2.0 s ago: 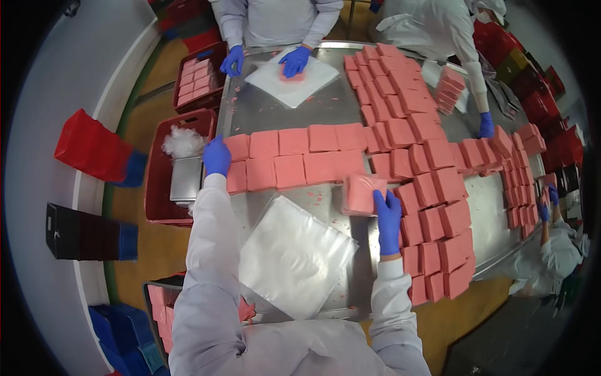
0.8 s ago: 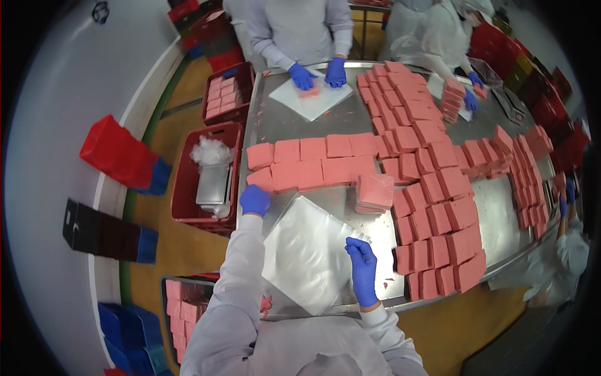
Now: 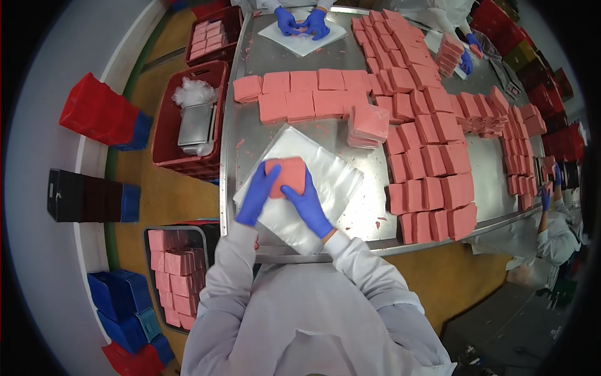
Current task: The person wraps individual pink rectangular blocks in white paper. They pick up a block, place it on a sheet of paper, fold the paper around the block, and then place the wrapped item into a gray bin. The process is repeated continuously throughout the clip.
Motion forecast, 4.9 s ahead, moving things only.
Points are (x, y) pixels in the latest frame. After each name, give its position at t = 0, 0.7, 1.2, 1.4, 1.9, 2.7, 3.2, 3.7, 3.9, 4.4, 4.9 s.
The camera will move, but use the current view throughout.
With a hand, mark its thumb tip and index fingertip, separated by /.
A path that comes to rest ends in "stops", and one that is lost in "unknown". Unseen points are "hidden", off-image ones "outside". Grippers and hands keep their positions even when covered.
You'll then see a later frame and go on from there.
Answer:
pink block: (285, 176) (288, 190) (288, 189) (297, 185) (289, 182) (293, 181) (286, 181) (285, 181) (281, 189) (302, 168) (371, 118)
white wrapping sheet: (299, 189) (292, 190) (296, 190) (297, 190) (294, 187) (294, 184) (279, 186) (285, 177) (280, 184) (301, 169) hidden
left hand: (269, 168)/(267, 159) (295, 221)/(289, 217) (276, 198)/(273, 189) (289, 178)/(286, 171) (292, 187)/(289, 177) (298, 188)/(289, 169) (249, 194)/(244, 196) (291, 178)/(278, 163) (280, 169)/(273, 165) (290, 165)/(285, 145) (240, 144)/(233, 132)
right hand: (286, 186)/(299, 165) (301, 230)/(301, 212) (331, 191)/(330, 187) (328, 192)/(327, 186) (309, 202)/(313, 193) (307, 186)/(307, 167) (274, 199)/(276, 181) (295, 173)/(295, 160) (291, 177)/(286, 166) (308, 172)/(310, 159) (329, 142)/(332, 136)

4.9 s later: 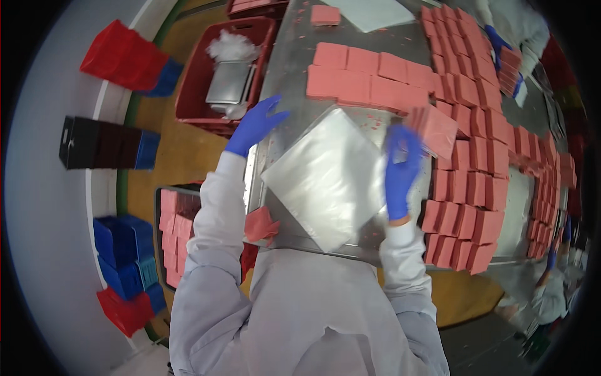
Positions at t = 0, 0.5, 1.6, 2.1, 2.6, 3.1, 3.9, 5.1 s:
pink block: (323, 83) (323, 83) (323, 83) (323, 83) (323, 83) (323, 83) (326, 86) (334, 170)
pink block: (362, 61) (362, 61) (362, 61) (361, 58) (310, 120) (354, 50) (362, 60) (362, 60)
thin pink slice: (259, 224) (253, 228) (363, 56) (362, 53) (307, 109) (354, 44) hidden hidden
left hand: (284, 115)/(277, 99) (251, 232)/(243, 225) (271, 187)/(272, 181) (287, 158)/(290, 150) (288, 112)/(305, 106) (295, 119)/(295, 110) (322, 83)/(318, 80) (328, 218)/(327, 212)
right hand: (389, 143)/(392, 137) (262, 215)/(262, 209) (369, 59)/(372, 55) (369, 56)/(369, 52) (340, 112)/(331, 103) (360, 52)/(361, 53) (357, 113)/(363, 104) (334, 188)/(339, 150)

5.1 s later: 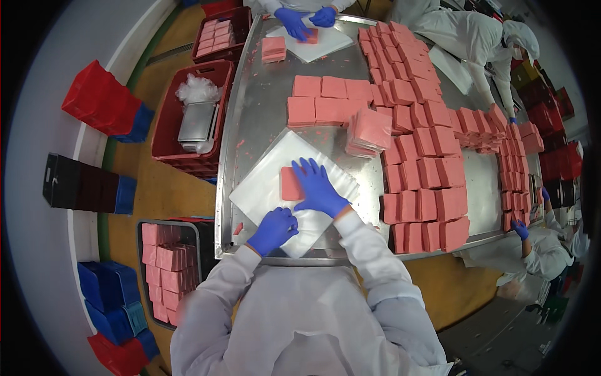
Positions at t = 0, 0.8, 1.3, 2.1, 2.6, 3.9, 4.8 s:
pink block: (293, 183) (298, 190) (299, 187) (289, 183) (292, 192) (375, 126) (375, 126)
pink block: (301, 111) (301, 111) (301, 111) (301, 111) (301, 111) (305, 114) (290, 158)
white wrapping sheet: hidden hidden hidden hidden hidden (318, 193) (285, 208)
left hand: (295, 230)/(294, 225) (304, 187)/(296, 177) (300, 192)/(294, 172) (270, 186)/(268, 182) (283, 177)/(279, 168) (311, 110)/(294, 107) (296, 241)/(293, 236)
right hand: (297, 202)/(295, 166) (298, 172)/(297, 157) (315, 207)/(314, 189) (273, 196)/(276, 180) (295, 178)/(292, 165) (354, 211)/(356, 199) (293, 161)/(297, 133)

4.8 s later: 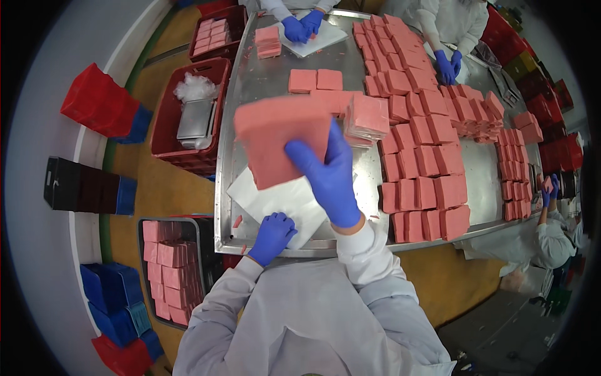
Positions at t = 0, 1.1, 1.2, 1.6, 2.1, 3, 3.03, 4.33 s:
pink block: (284, 139) (298, 178) (299, 180) (284, 173) (280, 176) (284, 183) (280, 184) (352, 102)
stack of wrapped pink blocks: (366, 121) (366, 121) (366, 121) (366, 121) (366, 121) (366, 121) (366, 121) (350, 119)
white wrapping sheet: (285, 199) (295, 182) (297, 184) (288, 181) (280, 178) (285, 180) (280, 180) hidden
left hand: (296, 232)/(293, 228) (288, 176)/(285, 162) (292, 183)/(287, 166) (291, 183)/(282, 169) (282, 179)/(270, 168) (281, 162)/(276, 158) (282, 161)/(277, 159) (339, 91)/(341, 92)
right hand: (289, 147)/(293, 121) (296, 215)/(300, 207) (306, 208)/(310, 195) (288, 177)/(292, 154) (281, 184)/(285, 163) (292, 169)/(291, 156) (293, 170)/(291, 156) (363, 151)/(364, 140)

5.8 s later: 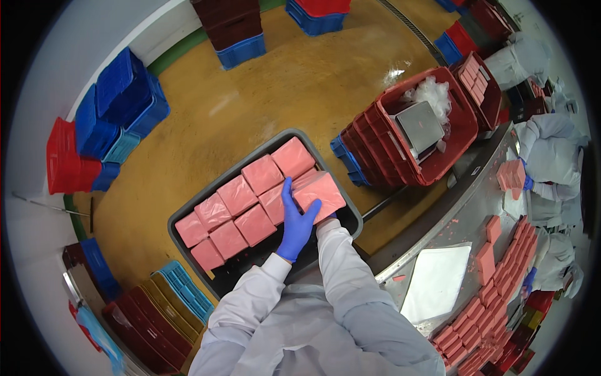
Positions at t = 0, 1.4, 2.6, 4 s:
pink block: hidden (478, 275) (436, 283) (432, 278)
left hand: (317, 203)/(292, 180) (449, 287)/(455, 271) (434, 281)/(446, 269) (441, 269)/(442, 261)
right hand: (323, 188)/(311, 180) (482, 280)/(481, 275) (421, 300)/(430, 293) (440, 271)/(448, 264)

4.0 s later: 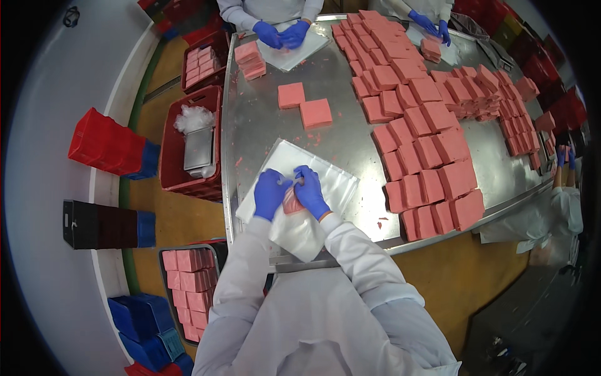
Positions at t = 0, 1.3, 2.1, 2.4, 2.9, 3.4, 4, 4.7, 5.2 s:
pink block: (293, 198) (349, 133) stops
pink block: (316, 113) (278, 186) (296, 193) stops
row of pink blocks: (441, 217) (441, 217) (441, 217) (440, 213) (448, 213) (432, 227) (280, 112) (278, 125) (278, 125)
pink block: hidden hidden (455, 205) (448, 207) (447, 210) (436, 229) (282, 106) (268, 115) (282, 101)
left hand: (288, 184)/(281, 180) (274, 186)/(271, 177) (398, 231)/(395, 222) (397, 220)/(398, 215) (401, 206)/(411, 206) (367, 219)/(384, 217) (223, 121)/(243, 116) (251, 121)/(245, 122) (269, 100)/(266, 100)
right hand: (296, 183)/(291, 172) (282, 177)/(291, 170) (479, 183)/(483, 186) (471, 184)/(464, 195) (476, 204)/(472, 195) (480, 202)/(463, 197) (339, 91)/(323, 97) (275, 101)/(283, 97) (320, 93)/(334, 84)

